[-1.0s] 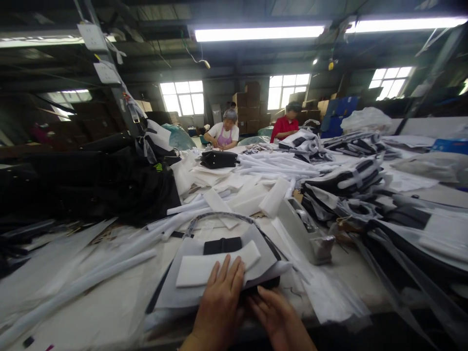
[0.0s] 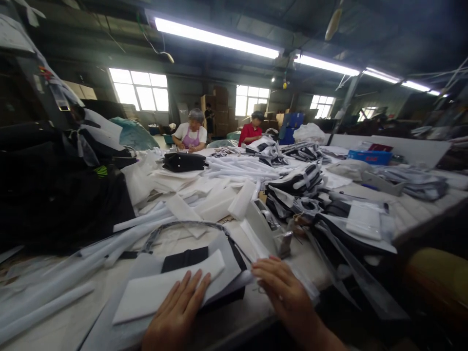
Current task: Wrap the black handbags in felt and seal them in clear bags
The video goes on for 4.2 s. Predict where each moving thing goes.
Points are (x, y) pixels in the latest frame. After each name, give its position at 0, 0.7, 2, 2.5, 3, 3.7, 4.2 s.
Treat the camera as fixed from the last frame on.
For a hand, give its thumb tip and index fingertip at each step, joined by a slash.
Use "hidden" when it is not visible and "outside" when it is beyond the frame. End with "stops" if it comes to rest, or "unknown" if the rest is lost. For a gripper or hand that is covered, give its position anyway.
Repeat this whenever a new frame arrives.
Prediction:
black handbag wrapped in white felt and foam: (173, 287) (167, 278) (170, 279) (179, 281) (177, 284) (173, 290) (176, 290)
translucent white wrapping strip: (262, 252) (258, 252) (236, 267) (216, 230) (220, 230) (212, 272) (216, 278)
left hand: (186, 302)/(208, 278) (175, 289)/(190, 254) (184, 291)/(204, 266) (204, 298)/(215, 279) unknown
right hand: (262, 281)/(251, 274) (258, 270)/(256, 276) (224, 306)/(218, 296) (208, 232)/(208, 229) (212, 223)/(214, 221) (229, 284)/(212, 274) (229, 303)/(214, 299)

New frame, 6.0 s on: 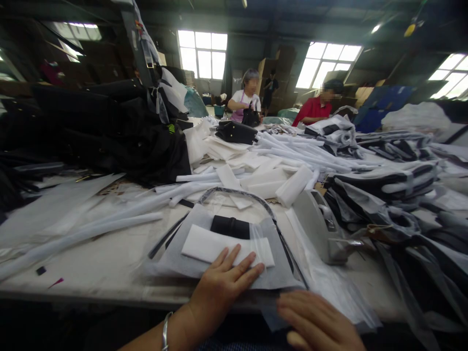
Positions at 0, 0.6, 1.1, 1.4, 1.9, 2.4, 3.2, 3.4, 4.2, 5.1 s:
translucent white wrapping strip: (262, 263) (263, 252) (262, 256) (264, 260) (265, 262) (266, 278) (261, 265) (260, 253) (258, 249) (261, 254)
right hand: (283, 304)/(269, 289) (257, 246)/(252, 238) (272, 276)/(261, 269) (275, 286)/(266, 273) (291, 334)/(274, 317) (284, 344)/(264, 326) (278, 285)/(262, 278) (270, 271)/(261, 267) (262, 263)/(270, 266) (260, 253)/(263, 246)

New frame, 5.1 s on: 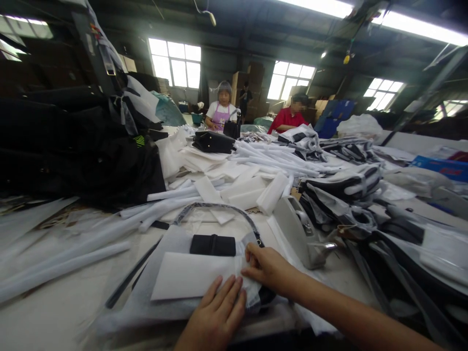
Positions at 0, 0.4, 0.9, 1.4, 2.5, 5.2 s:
left hand: (237, 311)/(247, 293) (230, 304)/(248, 293) (226, 303)/(248, 292) (223, 303)/(248, 293) (221, 304)/(249, 293) (241, 307)/(247, 285)
right hand: (245, 272)/(248, 264) (280, 252)/(277, 248) (312, 222)/(312, 232) (334, 235)/(334, 242) (337, 245)/(334, 248) unknown

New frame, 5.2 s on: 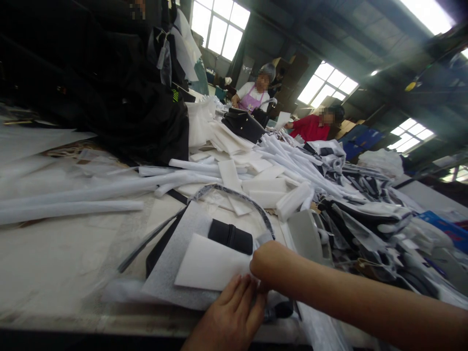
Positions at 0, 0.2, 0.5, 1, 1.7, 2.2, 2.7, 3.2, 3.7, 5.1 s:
black handbag wrapped in white felt and foam: (216, 263) (215, 263) (215, 266) (214, 267) (217, 264) (217, 264) (221, 265) (219, 264) (227, 262) (245, 260)
translucent white wrapping strip: hidden hidden (263, 286) (265, 283) (263, 279) (265, 281) (264, 284) (261, 275) (270, 278) (284, 253)
piece of clear tape: hidden hidden hidden (258, 276) (259, 260) (262, 273) (262, 276) hidden hidden hidden
left hand: (258, 314)/(266, 292) (258, 311)/(269, 292) (258, 310)/(267, 298) (260, 313)/(265, 298) (256, 312)/(265, 299) (253, 312)/(265, 297) (257, 314)/(267, 298) (263, 322)/(267, 299) (182, 282)/(220, 276) (199, 303)/(226, 281)

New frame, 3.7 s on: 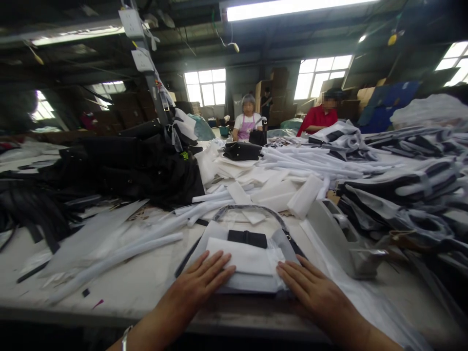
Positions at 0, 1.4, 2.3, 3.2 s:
black handbag wrapped in white felt and foam: (241, 258) (252, 252) (250, 245) (249, 239)
translucent white wrapping strip: (279, 264) (283, 240) (277, 230) (273, 222)
translucent white wrapping strip: hidden hidden (338, 274) (267, 267)
left hand: (210, 275)/(235, 267) (226, 290)/(236, 267) (221, 273)/(232, 251) (219, 270)/(230, 246)
right hand: (294, 289)/(277, 272) (242, 291)/(236, 279) (345, 270)/(342, 278) (252, 287)/(252, 268)

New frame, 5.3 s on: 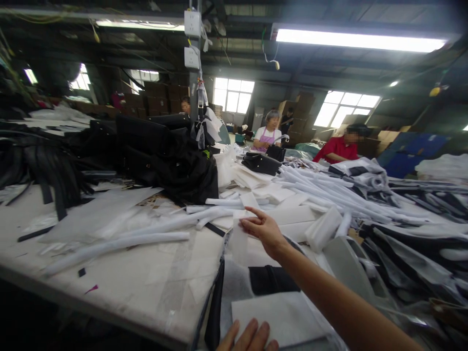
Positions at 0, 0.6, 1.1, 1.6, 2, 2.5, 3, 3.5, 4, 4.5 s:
black handbag wrapped in white felt and foam: hidden (277, 313) (282, 323) (283, 319) (286, 320) (286, 314) (284, 311) stops
translucent white wrapping strip: (241, 242) (243, 300) (247, 324) (248, 319) (251, 332) outside outside outside outside (251, 343)
right hand: (241, 221)/(244, 209) (253, 324)/(246, 329) outside outside outside outside outside outside outside outside

